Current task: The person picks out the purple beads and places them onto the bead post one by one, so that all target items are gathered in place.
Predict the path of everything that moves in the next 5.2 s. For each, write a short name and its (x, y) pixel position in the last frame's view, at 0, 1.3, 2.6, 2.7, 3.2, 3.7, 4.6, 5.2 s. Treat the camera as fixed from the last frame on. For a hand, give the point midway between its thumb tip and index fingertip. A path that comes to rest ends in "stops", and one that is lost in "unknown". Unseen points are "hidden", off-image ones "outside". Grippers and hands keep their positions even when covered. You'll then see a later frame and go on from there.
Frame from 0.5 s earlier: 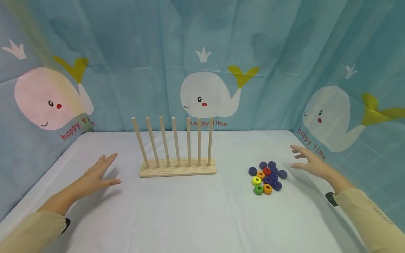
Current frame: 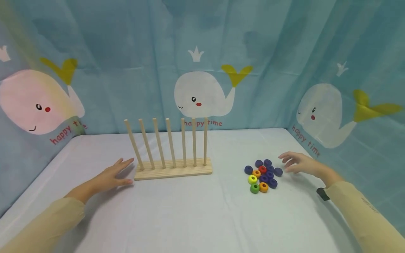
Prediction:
purple bead: (278, 172) (278, 172) (279, 166) (279, 165) (278, 160) (273, 155) (260, 147) (251, 140)
right hand: (280, 165) (276, 176) (277, 169) (277, 168) (275, 163) (270, 156) (258, 148) (249, 142)

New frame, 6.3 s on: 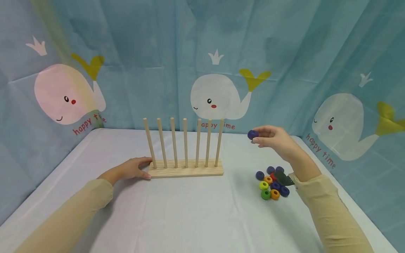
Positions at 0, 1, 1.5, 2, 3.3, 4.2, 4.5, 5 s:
purple bead: (252, 135) (243, 126) (238, 121) (226, 117) (222, 121) (217, 164) stops
right hand: (250, 137) (240, 128) (234, 122) (222, 118) (217, 122) (226, 123) (232, 125) (247, 131)

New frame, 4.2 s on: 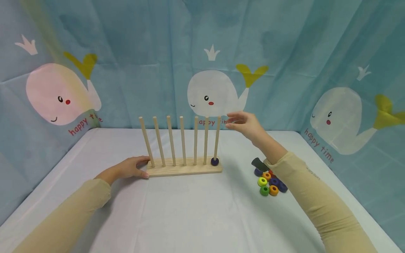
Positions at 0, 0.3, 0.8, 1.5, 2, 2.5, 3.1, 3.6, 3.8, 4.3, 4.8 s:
right hand: (223, 120) (230, 123) (245, 128) (263, 132) (274, 137) (277, 145) (279, 156) (278, 163) (277, 165) (276, 168) (276, 169)

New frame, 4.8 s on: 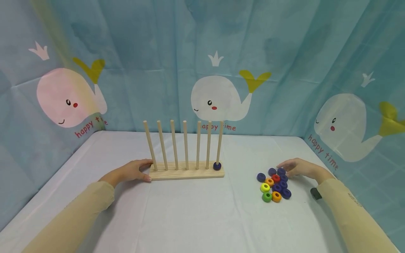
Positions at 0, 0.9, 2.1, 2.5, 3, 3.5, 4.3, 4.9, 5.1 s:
purple bead: (282, 171) (281, 169) (280, 156) (277, 153) (271, 149) (265, 141) (251, 132) (241, 125) (238, 125)
right hand: (279, 174) (278, 171) (278, 158) (274, 154) (268, 149) (262, 142) (248, 132) (238, 126) (235, 125)

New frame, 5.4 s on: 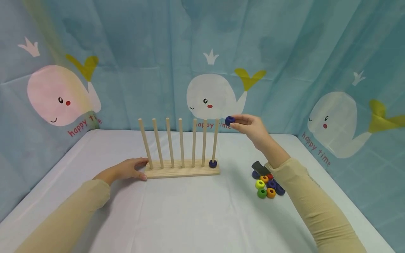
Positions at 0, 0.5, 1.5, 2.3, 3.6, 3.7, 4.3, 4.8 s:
purple bead: (230, 121) (223, 116) (218, 117) (213, 160) stops
right hand: (227, 121) (220, 117) (214, 118) (219, 119) (253, 127) (258, 129) (271, 137) (275, 146)

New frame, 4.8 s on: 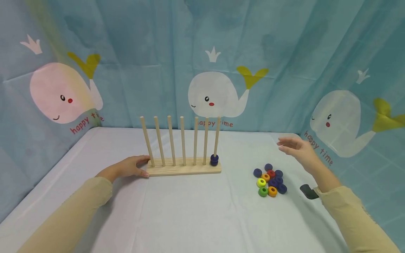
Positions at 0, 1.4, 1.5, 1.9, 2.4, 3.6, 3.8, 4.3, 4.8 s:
purple bead: (279, 174) (279, 174) (279, 174) (279, 174) (279, 174) (279, 173) (279, 173) (279, 172) (278, 165)
right hand: (276, 145) (279, 162) (279, 163) (277, 168) (276, 173) (275, 177) (276, 176) (277, 174) (275, 168)

